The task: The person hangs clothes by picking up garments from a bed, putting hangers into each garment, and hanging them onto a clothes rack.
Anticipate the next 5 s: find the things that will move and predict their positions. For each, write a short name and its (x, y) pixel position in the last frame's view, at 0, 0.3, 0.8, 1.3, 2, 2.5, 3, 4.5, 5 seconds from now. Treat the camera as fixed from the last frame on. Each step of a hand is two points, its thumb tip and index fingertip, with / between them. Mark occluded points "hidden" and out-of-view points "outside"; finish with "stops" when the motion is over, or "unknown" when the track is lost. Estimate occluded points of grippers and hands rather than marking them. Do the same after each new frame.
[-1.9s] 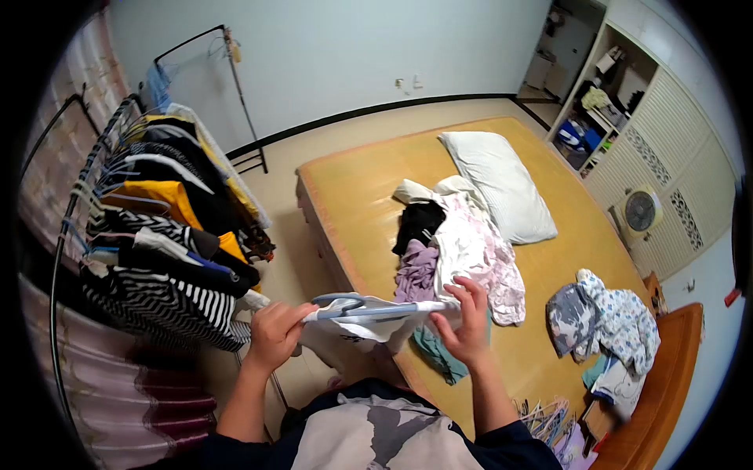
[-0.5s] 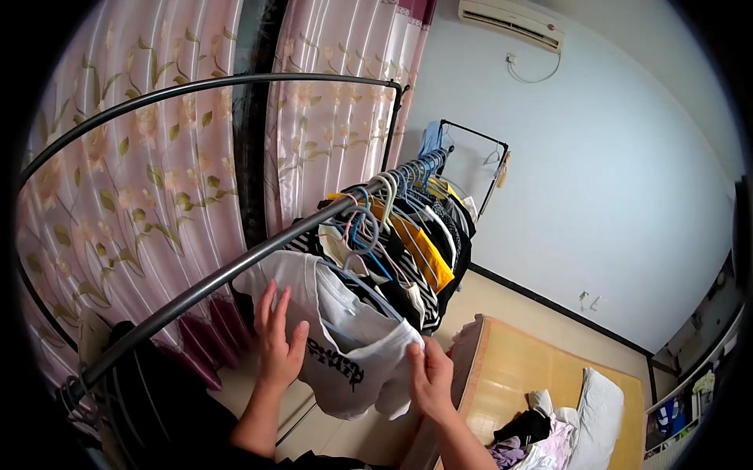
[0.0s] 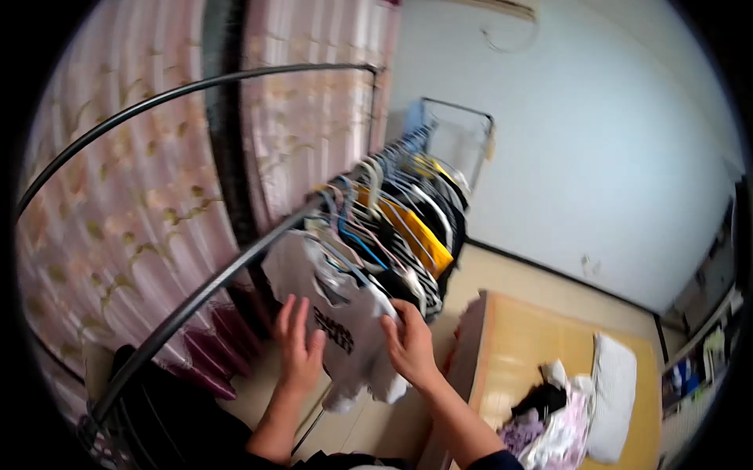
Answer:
white T-shirt with black print: (335, 323) (329, 316) (329, 306) (329, 306) (329, 306) hidden hidden hidden hidden
light blue hanger: (333, 244) (373, 280) hidden hidden hidden hidden hidden hidden hidden
left hand: (320, 332)/(306, 303) (343, 356)/(346, 340) (497, 425)/(509, 414) outside outside outside outside outside outside
right hand: (386, 317)/(391, 306) (452, 368)/(457, 356) outside outside outside outside outside outside outside

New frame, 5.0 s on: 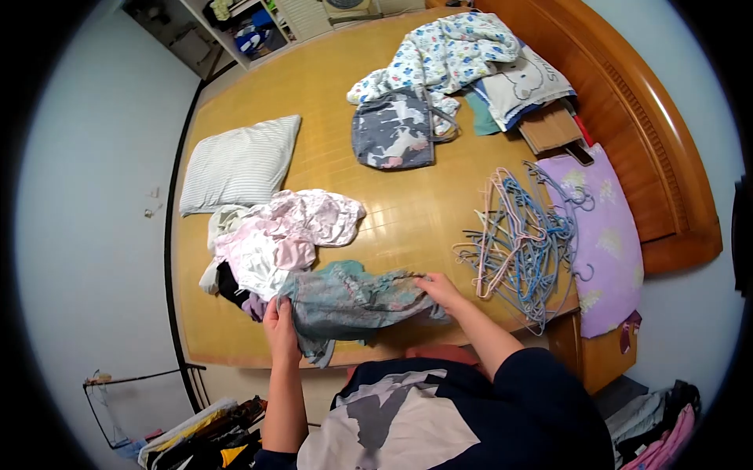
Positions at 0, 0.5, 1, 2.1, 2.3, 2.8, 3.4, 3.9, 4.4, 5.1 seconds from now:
pink hanger: (512, 229) (509, 228) (510, 229) (503, 239) (504, 239) (504, 242) (502, 242) (503, 241) (487, 236) (463, 227)
left hand: (284, 298)/(291, 292) (326, 291)/(331, 287) (336, 284)/(339, 279) (338, 285)/(341, 281) (335, 288)/(338, 282) (334, 290)/(338, 285) (336, 287)/(340, 285) (342, 286)/(347, 282) (336, 290)/(344, 291) (366, 293)/(372, 294)
right hand: (415, 280)/(411, 280) (508, 248)/(507, 249) (513, 244)/(517, 248) (521, 242)/(523, 241) (521, 242)/(523, 241) (517, 253)/(521, 246) (517, 248)/(529, 245) (498, 275)/(501, 282) (501, 266)/(499, 266) (498, 257)/(491, 266)

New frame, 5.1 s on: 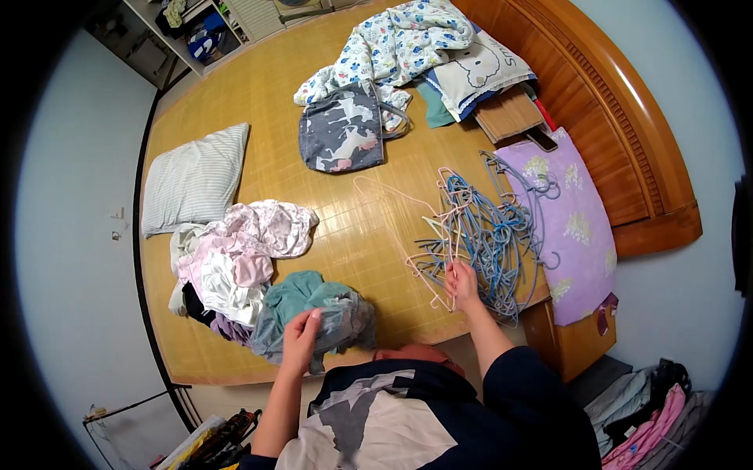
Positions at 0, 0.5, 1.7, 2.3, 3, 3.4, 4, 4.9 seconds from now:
teal top with gray mesh: (312, 313) (310, 309) (310, 309) (310, 309) (310, 309) (313, 314) (299, 325) (295, 336)
pink hanger: (418, 229) (411, 231) (379, 240) (369, 259) (329, 274) (345, 287) (351, 310) (270, 351)
pink hanger: (445, 247) (442, 249) (422, 250) (429, 253) (421, 238) stops
left hand: (317, 314)/(325, 313) (404, 257)/(398, 252) (384, 253)/(391, 260) (370, 283)/(376, 292) (327, 313)/(338, 313) (292, 344)/(287, 337) (232, 357)/(233, 349) (221, 404)/(213, 394)
right hand: (456, 259)/(450, 269) (455, 262)/(448, 272) (445, 297)/(444, 291) (448, 302)/(446, 297) (364, 255)/(352, 260) (378, 256)/(371, 265) (387, 282)/(383, 287) (281, 329)/(285, 333)

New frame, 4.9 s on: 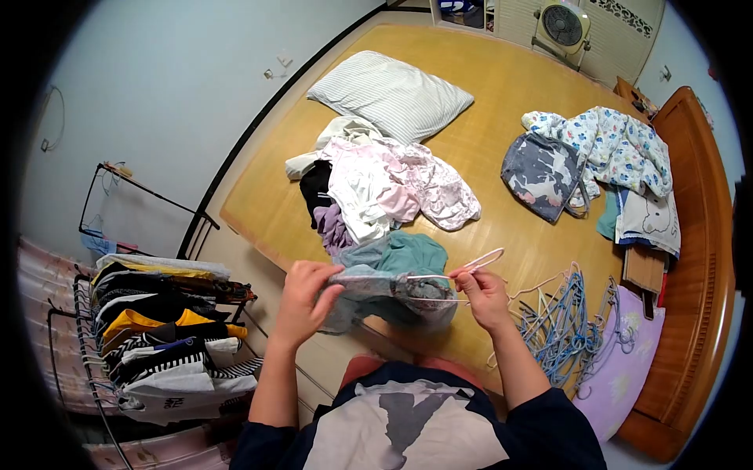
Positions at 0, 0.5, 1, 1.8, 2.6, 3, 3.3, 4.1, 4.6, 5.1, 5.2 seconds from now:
teal top with gray mesh: (391, 282) (384, 291) (383, 291) (369, 303) (373, 298) (374, 297) (373, 297) (371, 298) (364, 299) (328, 312) (313, 316)
pink hanger: (424, 282) (384, 314) (381, 312) (323, 317) (325, 297) (321, 296) (324, 300) (311, 304) (303, 302) (232, 328) (218, 337)
left hand: (336, 284)/(336, 269) (336, 334)/(329, 335) (293, 363)/(288, 365) (264, 354)/(264, 354) (270, 343)/(271, 337) (267, 342)/(268, 337) (270, 346)/(270, 340) (266, 340)/(264, 331) (256, 330)/(260, 326) (202, 363)/(199, 352) (189, 375)/(184, 367)
right hand: (459, 275)/(450, 280) (386, 326)/(385, 319) (395, 322)/(400, 311) (379, 309)/(374, 302) (374, 258)/(376, 263) (374, 259)/(376, 264) (373, 253)/(376, 258) (341, 265)/(345, 262) (311, 319)/(307, 309) (237, 313)/(240, 309) (214, 323)/(216, 319)

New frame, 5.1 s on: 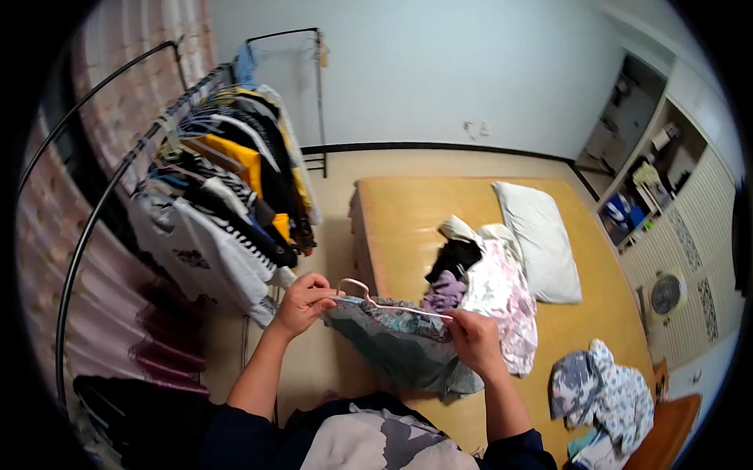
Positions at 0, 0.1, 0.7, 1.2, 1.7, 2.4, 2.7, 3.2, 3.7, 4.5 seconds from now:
teal top with gray mesh: (398, 347) (386, 338) (301, 325) (256, 307) (207, 274) (217, 278) (216, 300) stops
pink hanger: (379, 305) (354, 296) (255, 264) (217, 245) (152, 196) (165, 204) (151, 204) hidden hidden hidden
plain white garment: (485, 288) (485, 288) (485, 288) (485, 288) (485, 288) (485, 288) (485, 288) (485, 288) (497, 299) (499, 291)
left hand: (338, 307)/(340, 294) (304, 298)/(303, 285) (166, 301)/(176, 290) (136, 301)/(143, 288) (136, 307)/(134, 305) (172, 295)/(166, 289) (206, 298)/(205, 291) (320, 335)/(316, 327) (382, 350)/(383, 346) (421, 303)/(424, 303)
right hand: (447, 321)/(449, 319) (425, 308)/(426, 306) (295, 279)/(304, 283) (240, 265)/(246, 265) (167, 213)/(175, 216) (210, 229)/(209, 220) (331, 272)/(332, 269) (446, 335)/(448, 331) (475, 333)/(477, 331) (459, 322)/(460, 316)

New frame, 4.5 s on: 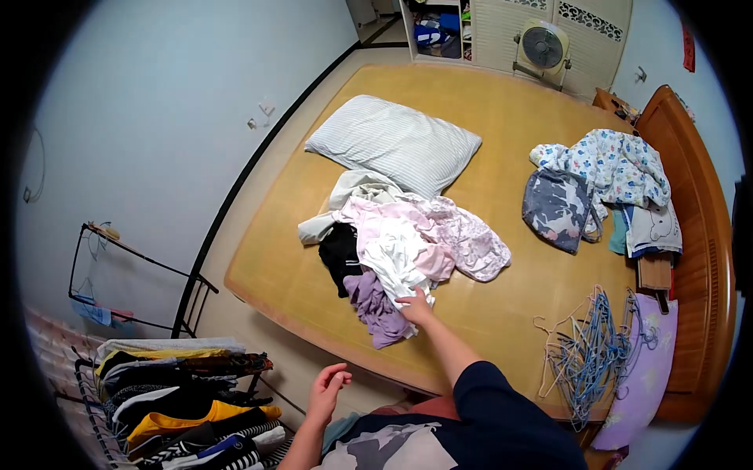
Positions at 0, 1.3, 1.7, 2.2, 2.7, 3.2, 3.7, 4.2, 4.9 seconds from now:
pink hanger: (562, 335) (562, 335) (562, 335) (562, 335) (562, 335) (572, 334) (573, 330) (587, 310) (517, 342)
plain white garment: (394, 258) hidden (609, 464) (647, 424) (579, 358) (568, 347) (555, 344) (562, 339) (583, 342)
left hand: (340, 375)/(345, 366) (452, 289)/(465, 276) (451, 259)/(453, 247) (438, 289)/(442, 288) (415, 340)/(416, 332) (472, 338)/(471, 340) (463, 332)/(465, 331) (451, 302)/(454, 304) (473, 313)/(474, 305)
right hand: (401, 309)/(396, 301) (544, 313)/(539, 305) (581, 287)/(575, 276) (540, 313)/(532, 309) (516, 354)/(511, 350) (540, 370)/(541, 367) (548, 373)/(547, 368) (593, 359)/(588, 354) (559, 379)/(556, 372)

